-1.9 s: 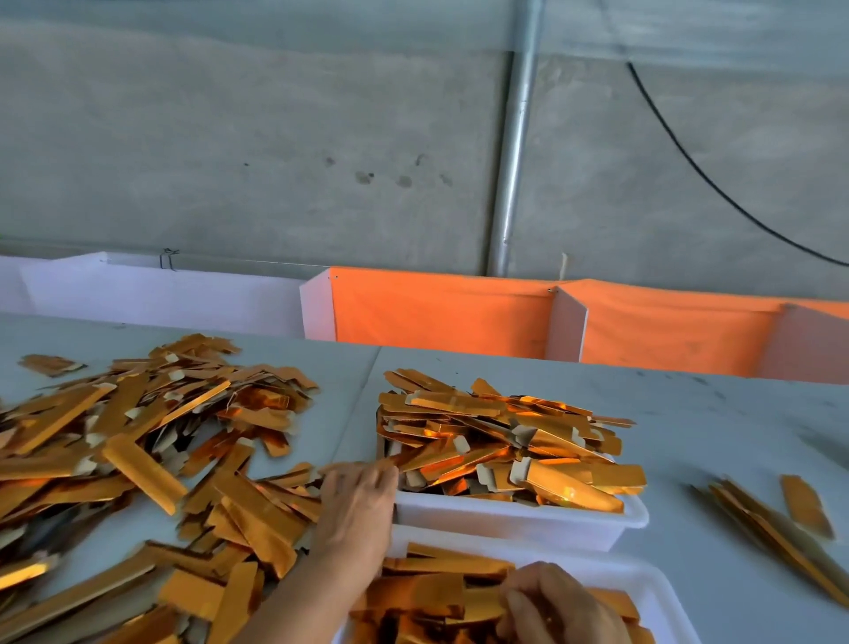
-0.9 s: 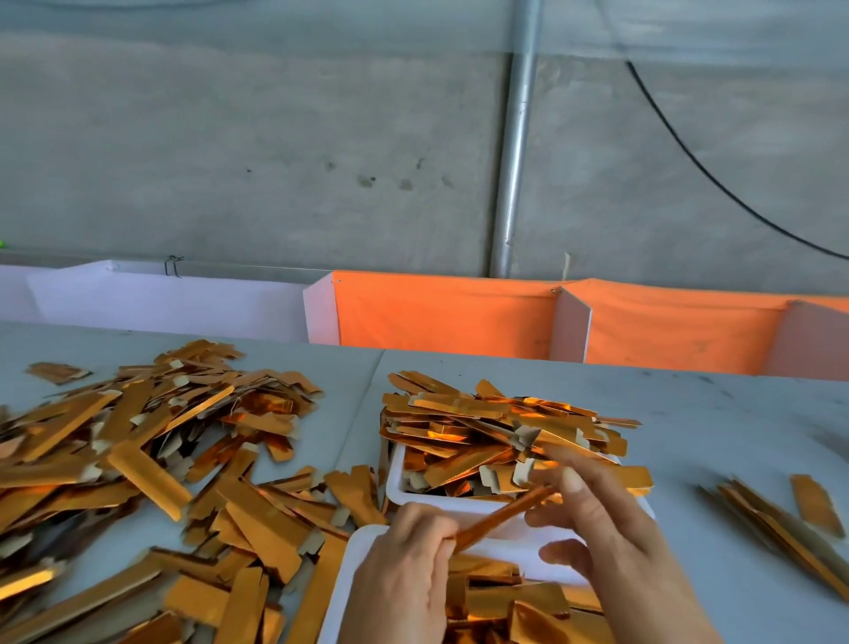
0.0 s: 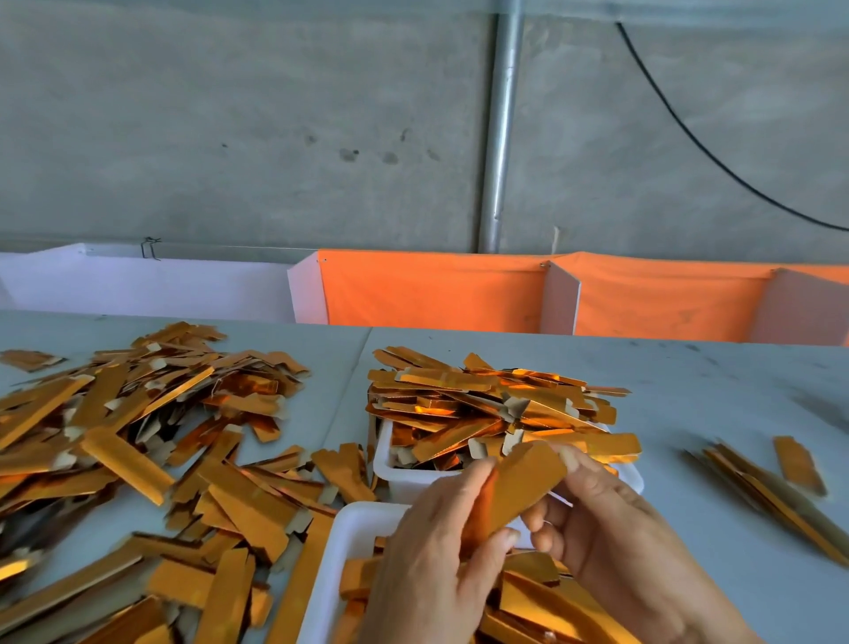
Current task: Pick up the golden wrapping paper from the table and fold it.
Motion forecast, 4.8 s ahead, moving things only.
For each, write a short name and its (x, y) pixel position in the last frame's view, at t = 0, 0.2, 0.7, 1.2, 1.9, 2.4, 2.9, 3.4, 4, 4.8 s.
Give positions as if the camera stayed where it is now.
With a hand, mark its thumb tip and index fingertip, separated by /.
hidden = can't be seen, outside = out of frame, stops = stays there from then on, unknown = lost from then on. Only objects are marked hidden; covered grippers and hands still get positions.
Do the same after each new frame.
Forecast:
golden paper sleeve: (511, 491) (509, 494) (502, 507) (510, 519) (496, 509) (513, 509) (499, 535) (495, 539) (497, 549) (490, 552)
left hand: (526, 536)/(506, 456) (512, 515)/(516, 456) (529, 550)/(505, 448) (535, 559)/(511, 483) (526, 558)/(511, 509) (534, 556)/(525, 482) (491, 527)/(517, 527) (552, 587)/(545, 501) (536, 588)/(533, 505) (527, 587)/(531, 502)
right hand: (556, 466)/(504, 463) (547, 498)/(503, 473) (541, 495)/(535, 515) (544, 484)/(521, 507) (529, 535)/(511, 496) (519, 536)/(509, 519) (534, 562)/(505, 514) (537, 560)/(524, 514) (545, 539)/(535, 532) (530, 555)/(529, 538)

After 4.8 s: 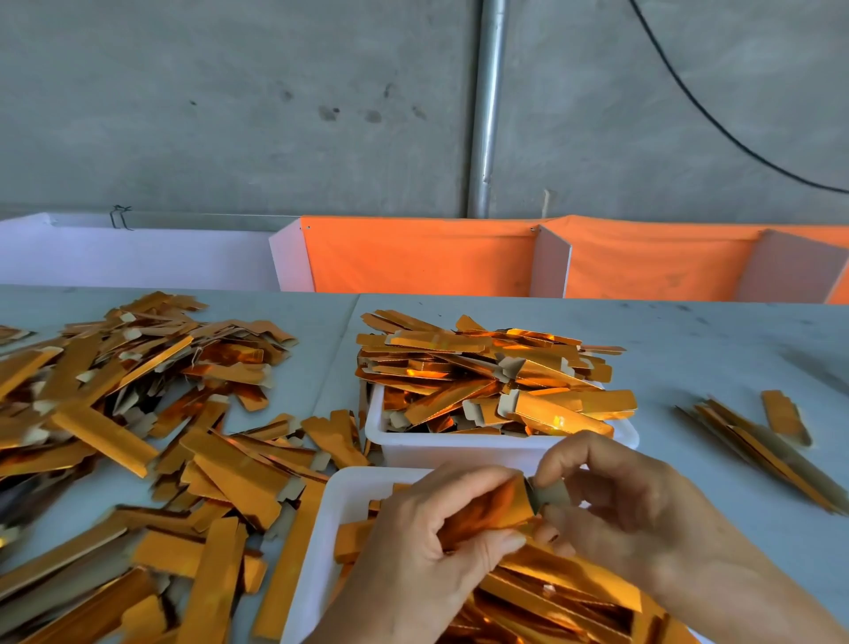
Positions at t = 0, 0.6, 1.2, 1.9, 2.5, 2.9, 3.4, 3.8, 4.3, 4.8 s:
golden paper sleeve: (491, 510) (496, 511) (497, 516) (504, 516) (505, 517) (504, 519) (501, 515) (500, 516) (507, 483) (516, 493)
left hand: (531, 544)/(533, 458) (537, 548)/(539, 465) (541, 553)/(544, 471) (544, 557)/(535, 467) (541, 564)/(543, 506) (544, 557)/(532, 494) (542, 548)/(529, 481) (550, 551)/(525, 417) (522, 500)/(474, 410) (549, 509)/(527, 416)
right hand: (533, 512)/(533, 495) (557, 488)/(518, 479) (578, 522)/(539, 496) (546, 518)/(540, 501) (533, 505)/(531, 492) (565, 511)/(541, 495) (562, 517)/(528, 488) (549, 464)/(508, 489) (488, 572)/(525, 513) (556, 428)/(542, 450)

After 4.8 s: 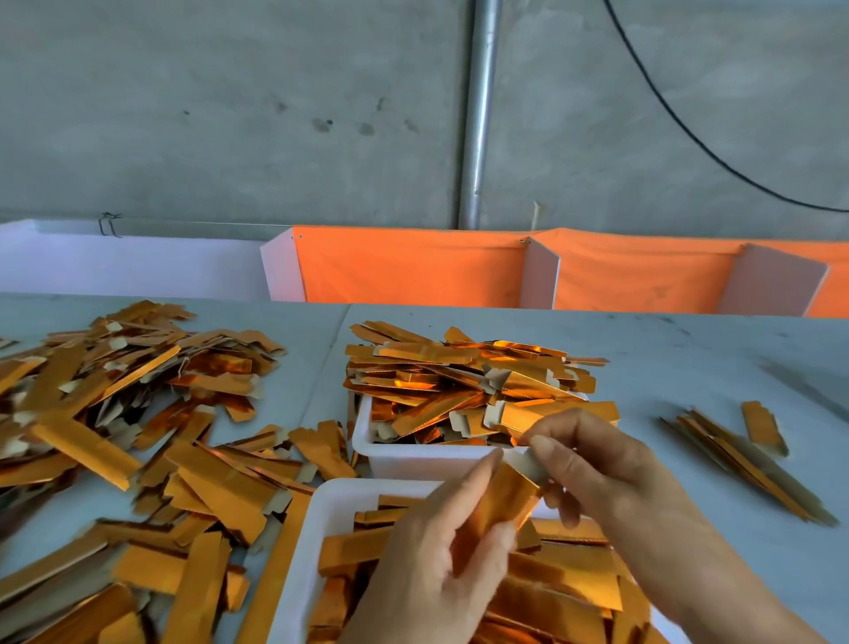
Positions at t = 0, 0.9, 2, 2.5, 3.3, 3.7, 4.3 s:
golden paper sleeve: (497, 505) (508, 517) (498, 513) (487, 507) (495, 524) stops
left hand: (529, 520)/(509, 428) (511, 540)/(516, 467) (507, 542)/(527, 474) (498, 537)/(506, 458) (501, 554)/(518, 481) stops
right hand: (536, 440)/(523, 462) (547, 520)/(537, 501) (532, 497)/(535, 497) (520, 486)/(527, 508) (517, 537)/(523, 514) (529, 526)/(524, 510) (513, 526)/(523, 512)

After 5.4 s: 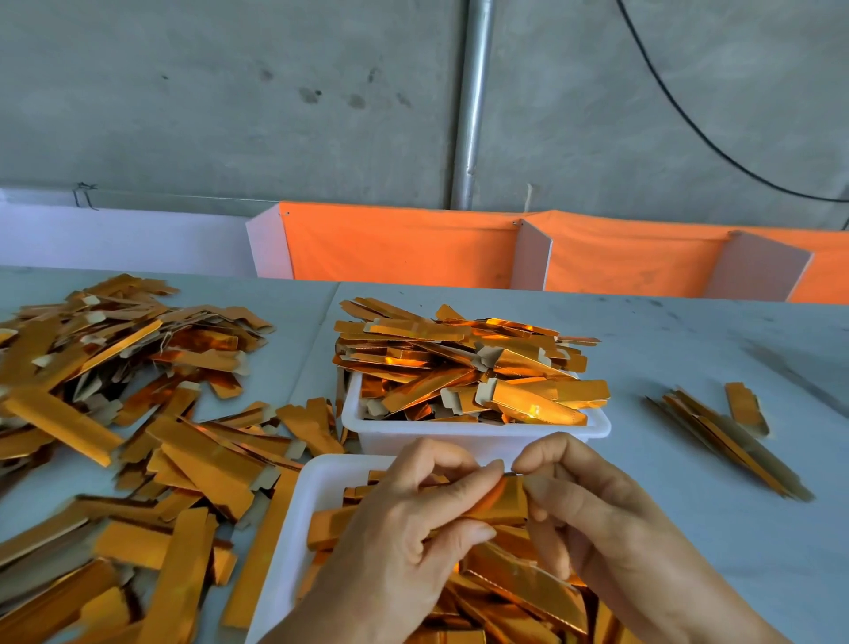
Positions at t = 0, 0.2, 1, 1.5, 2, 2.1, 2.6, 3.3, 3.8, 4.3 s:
golden paper sleeve: (495, 502) (496, 506) (482, 510) (486, 525) (496, 511) (499, 509) (489, 499) (495, 498) (503, 498) (503, 503)
left hand: (498, 530)/(515, 456) (504, 531)/(519, 460) (499, 530)/(523, 456) (513, 561)/(515, 470) (504, 542)/(517, 470) (503, 536)/(519, 473) (499, 533)/(510, 456) (487, 544)/(502, 467) (501, 531)/(518, 452) (506, 531)/(525, 457)
right hand: (526, 495)/(511, 479) (535, 502)/(506, 476) (511, 536)/(483, 503) (518, 538)/(517, 519) (549, 505)/(509, 488) (549, 503)/(509, 486) (527, 495)/(506, 473) (517, 502)/(518, 492) (537, 500)/(522, 489) (537, 501)/(515, 485)

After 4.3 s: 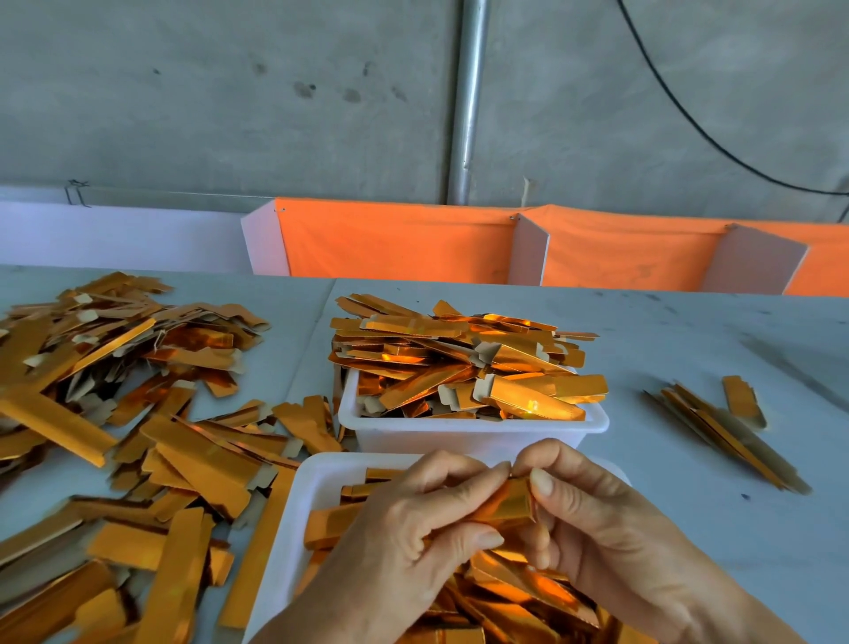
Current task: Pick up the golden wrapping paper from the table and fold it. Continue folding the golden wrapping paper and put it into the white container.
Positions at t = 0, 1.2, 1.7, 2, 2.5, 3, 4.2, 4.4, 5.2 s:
golden paper sleeve: (501, 503) (484, 527) (484, 527) (484, 527) (484, 527) (484, 527) (484, 527) (484, 527) hidden
golden paper sleeve: (535, 400) (533, 392) (460, 442) (457, 450) (469, 466) (475, 468) (464, 463) (472, 463) (493, 476)
left hand: (504, 529)/(523, 453) (460, 478)/(477, 427) (481, 493)/(457, 394) (468, 493)/(457, 394) (492, 511)/(486, 430) (492, 505)/(480, 424) (479, 509)/(461, 425) (488, 511)/(473, 436) (514, 521)/(504, 458)
right hand: (535, 499)/(513, 482) (511, 390)/(507, 384) (433, 453)/(442, 418) (509, 389)/(480, 428) (502, 432)/(482, 437) (506, 436)/(513, 427) (470, 479)/(461, 467) (483, 478)/(467, 475) (506, 494)/(495, 484)

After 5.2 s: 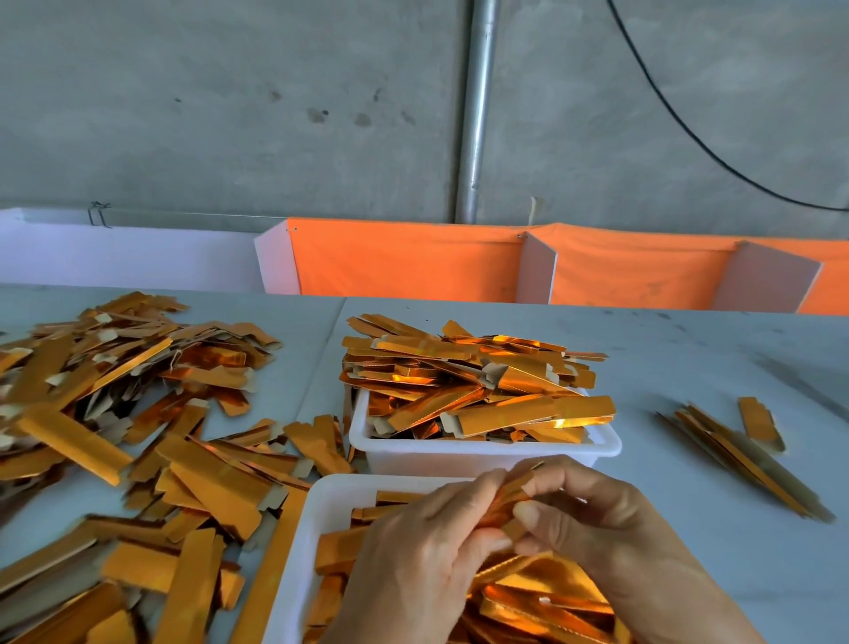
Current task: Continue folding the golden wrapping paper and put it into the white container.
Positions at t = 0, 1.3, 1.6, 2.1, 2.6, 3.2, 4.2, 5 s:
golden paper sleeve: (505, 502) (479, 522) (481, 525) (493, 516) (507, 513) (512, 514) (507, 528) (505, 534)
left hand: (527, 548)/(516, 483) (526, 551)/(513, 465) (522, 560)/(535, 501) (530, 550)/(518, 469) (519, 548)/(531, 457) (523, 553)/(527, 457) (518, 549)/(532, 467) (522, 559)/(540, 475)
right hand: (519, 520)/(508, 511) (524, 537)/(509, 507) (513, 555)/(491, 518) (495, 551)/(480, 525) (550, 521)/(544, 496) (546, 494)/(536, 496) (534, 529)/(535, 524) (552, 562)/(519, 516)

